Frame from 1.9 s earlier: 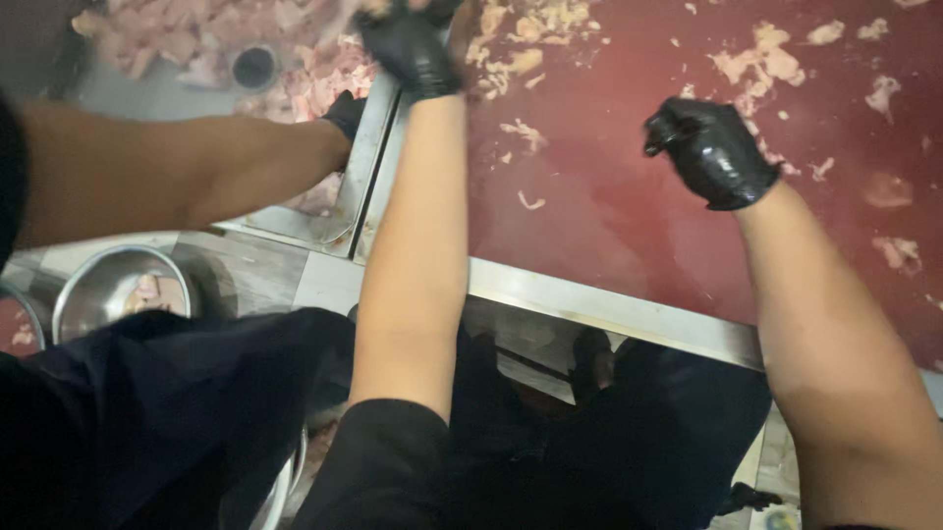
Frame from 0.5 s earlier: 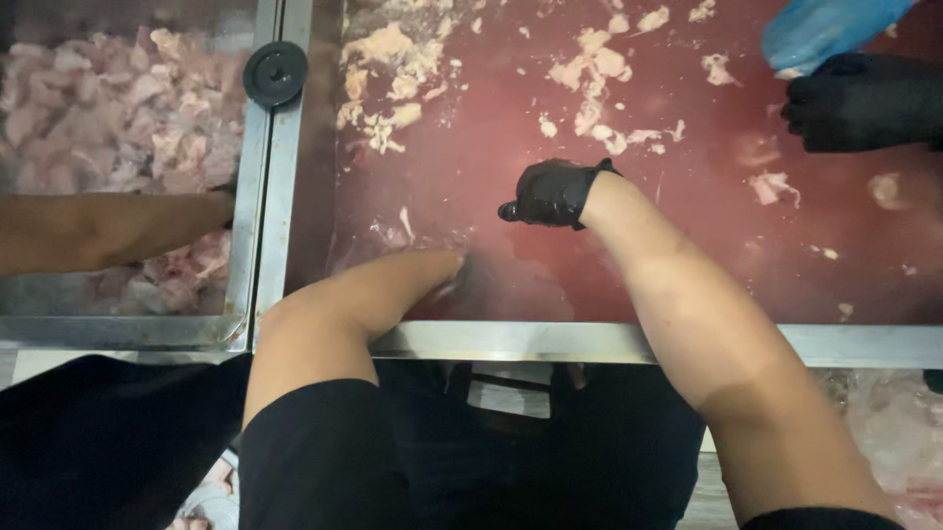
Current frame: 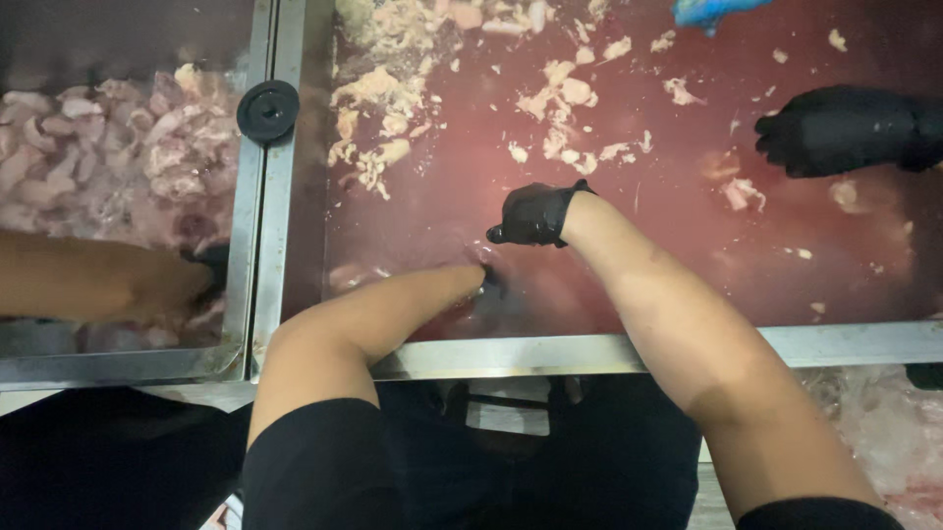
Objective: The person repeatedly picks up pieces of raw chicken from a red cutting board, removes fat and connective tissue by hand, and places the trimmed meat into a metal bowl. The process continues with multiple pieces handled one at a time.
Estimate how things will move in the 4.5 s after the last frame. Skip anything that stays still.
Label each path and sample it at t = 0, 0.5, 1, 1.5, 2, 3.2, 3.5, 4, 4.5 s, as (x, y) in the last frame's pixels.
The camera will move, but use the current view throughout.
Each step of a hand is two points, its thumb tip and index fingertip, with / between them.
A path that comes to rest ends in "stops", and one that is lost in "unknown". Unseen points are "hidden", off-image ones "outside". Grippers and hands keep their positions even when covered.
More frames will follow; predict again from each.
raw chicken piece with skin: hidden (473, 255) (468, 164) (493, 128) (510, 132) (484, 155) (469, 144) (425, 127) (441, 136)
left hand: (491, 294)/(490, 269) (482, 252)/(489, 221) (478, 176)/(472, 151) (457, 141)/(467, 120) (484, 179)/(485, 144) (468, 159)/(478, 139) (466, 150)/(462, 137) (396, 113)/(397, 104) (435, 135)/(431, 120)
right hand: (486, 236)/(539, 244) (521, 199)/(545, 207) (509, 150)/(502, 143) (505, 136)/(500, 118) (540, 103)/(522, 104) (497, 150)/(479, 146) (465, 191)/(458, 176) (497, 234)/(479, 232) (573, 166)/(564, 181)

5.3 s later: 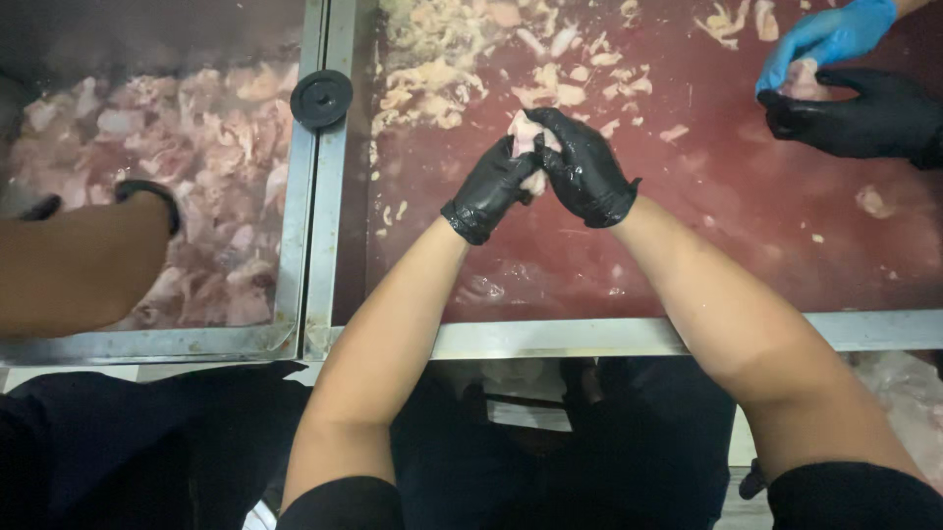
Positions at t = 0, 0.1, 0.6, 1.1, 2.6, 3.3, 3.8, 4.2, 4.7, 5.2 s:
raw chicken piece with skin: (529, 143) (529, 139) (549, 167) (499, 137) hidden hidden hidden hidden hidden hidden
raw chicken piece with loose skin and fat: hidden hidden hidden hidden hidden hidden (511, 184) (499, 161) (518, 151) (547, 141)
left hand: (538, 149)/(544, 143) (539, 147)/(545, 136) (548, 177)/(561, 140) (498, 124)/(502, 117) (502, 258)/(506, 239) (539, 275)/(547, 260) (510, 178)/(514, 162) (506, 135)/(513, 144) (498, 112)/(513, 137) (496, 116)/(507, 106)
right hand: (536, 140)/(530, 112) (537, 144)/(535, 112) (588, 102)/(577, 101) (569, 134)/(562, 141) (545, 231)/(584, 243) (550, 218)/(586, 233) (594, 154)/(601, 177) (537, 167)/(531, 137) (521, 179)/(522, 126) (572, 130)/(555, 111)

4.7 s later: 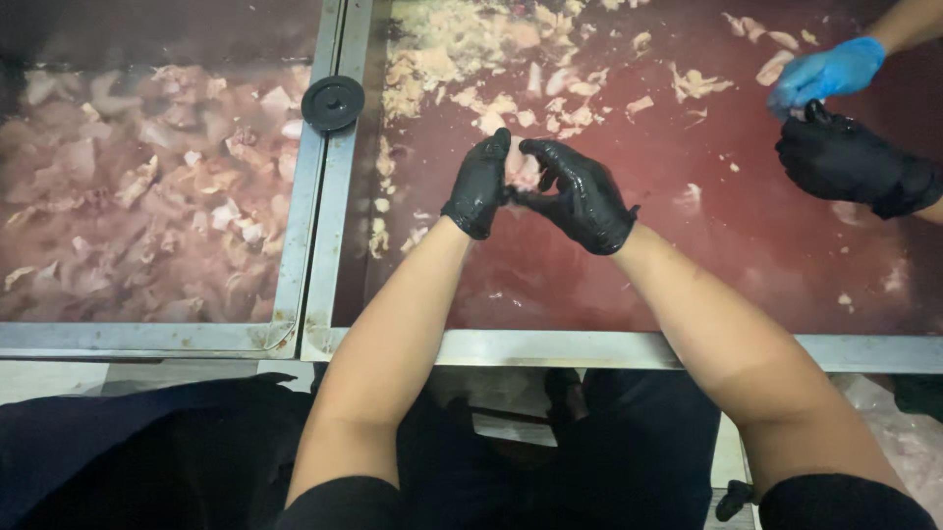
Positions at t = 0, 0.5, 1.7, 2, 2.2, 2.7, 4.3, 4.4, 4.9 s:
raw chicken piece with loose skin and fat: (520, 169) (548, 161) (568, 173) (558, 173) (549, 161) (551, 155) (516, 157) (515, 150) (542, 153)
left hand: (503, 130)/(515, 156) (500, 134)/(510, 125) (540, 174)/(541, 144) (549, 188)/(555, 171) (536, 166)/(545, 148) (547, 188)/(558, 164) (519, 154)/(527, 159) (520, 155)/(529, 152) (542, 157)/(547, 168)
right hand: (523, 196)/(527, 146) (573, 152)/(557, 134) (593, 162)/(558, 137) (577, 174)/(557, 131) (572, 158)/(560, 137) (581, 129)/(570, 132) (657, 172)/(656, 155) (628, 185)/(636, 188) (568, 145)/(564, 118)

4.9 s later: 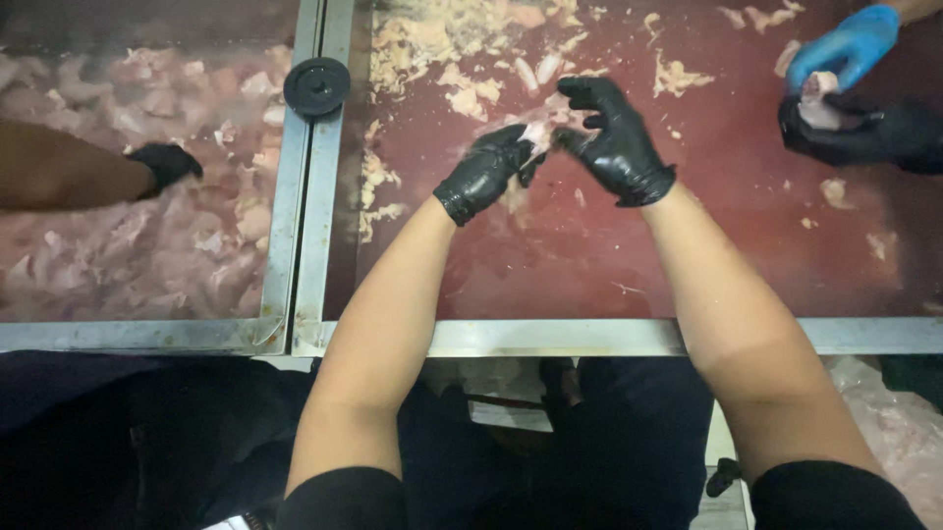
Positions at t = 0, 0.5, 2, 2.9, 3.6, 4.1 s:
raw chicken piece with loose skin and fat: (536, 135) (547, 147) (507, 147) (546, 152) (504, 144) (530, 171)
left hand: (536, 140)/(540, 152) (543, 160)/(540, 174) (483, 104)/(484, 97) (540, 156)/(549, 169) (500, 120)/(516, 138) (528, 142)/(544, 171)
right hand: (562, 127)/(558, 99) (564, 141)/(561, 137) (515, 182)/(502, 184) (557, 129)/(549, 115) (593, 102)/(591, 94) (547, 152)/(537, 131)

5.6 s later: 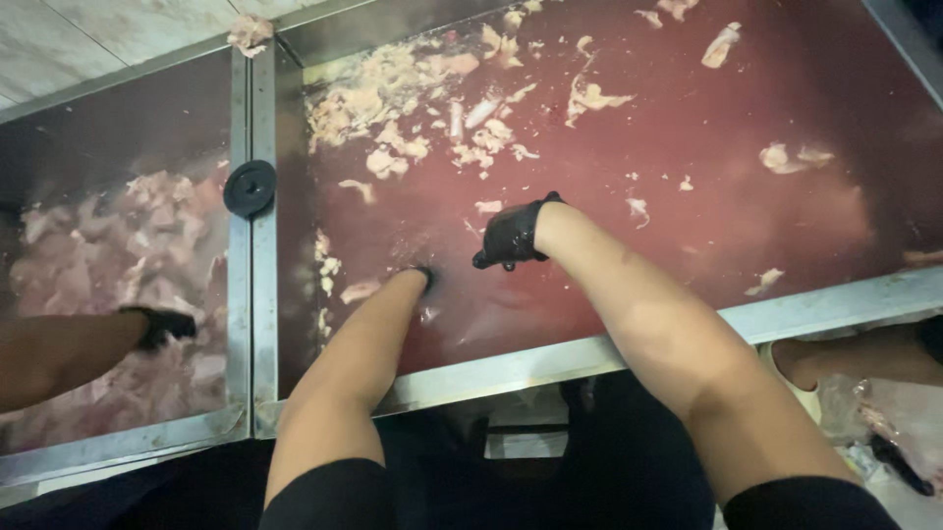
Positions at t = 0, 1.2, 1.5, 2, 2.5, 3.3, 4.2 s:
raw chicken drumstick: hidden (461, 216) (426, 183) (428, 185) (430, 212) (445, 224) (430, 206)
left hand: (444, 282)/(423, 283) (443, 206)/(439, 220) (398, 184)/(418, 185) (421, 178)/(430, 169) (416, 173)/(447, 196) (436, 179)/(467, 199) (416, 167)/(409, 165)
right hand: (478, 263)/(516, 269) (485, 209)/(510, 200) (509, 200)/(540, 209) (429, 201)/(425, 154) (520, 108)/(520, 116) (458, 161)/(467, 176) (440, 217)/(453, 222)

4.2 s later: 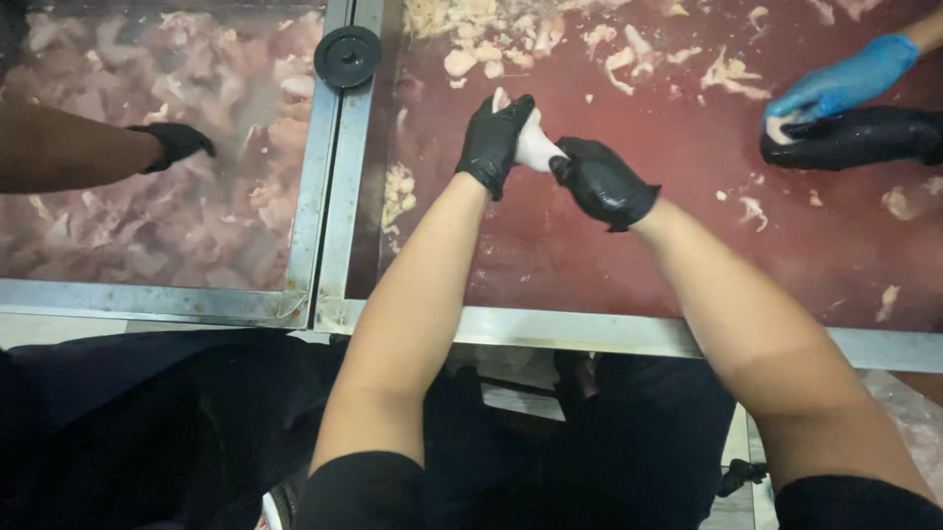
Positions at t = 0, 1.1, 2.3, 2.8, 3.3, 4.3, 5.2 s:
raw chicken drumstick: (533, 143) (549, 108) hidden hidden hidden hidden hidden
pink raw chicken piece: hidden hidden hidden hidden hidden (565, 114) (633, 76)
left hand: (531, 95)/(520, 91) (540, 127)/(550, 118) (254, 109)/(273, 108) (483, 210)/(470, 211) (476, 257)/(465, 254) (561, 129)/(563, 105) (569, 127)/(566, 104)
right hand: (551, 157)/(555, 166) (622, 115)/(637, 128) (558, 186)/(578, 181) (569, 208)/(602, 223) (566, 213)/(596, 226) (577, 126)/(587, 88) (615, 94)/(664, 23)

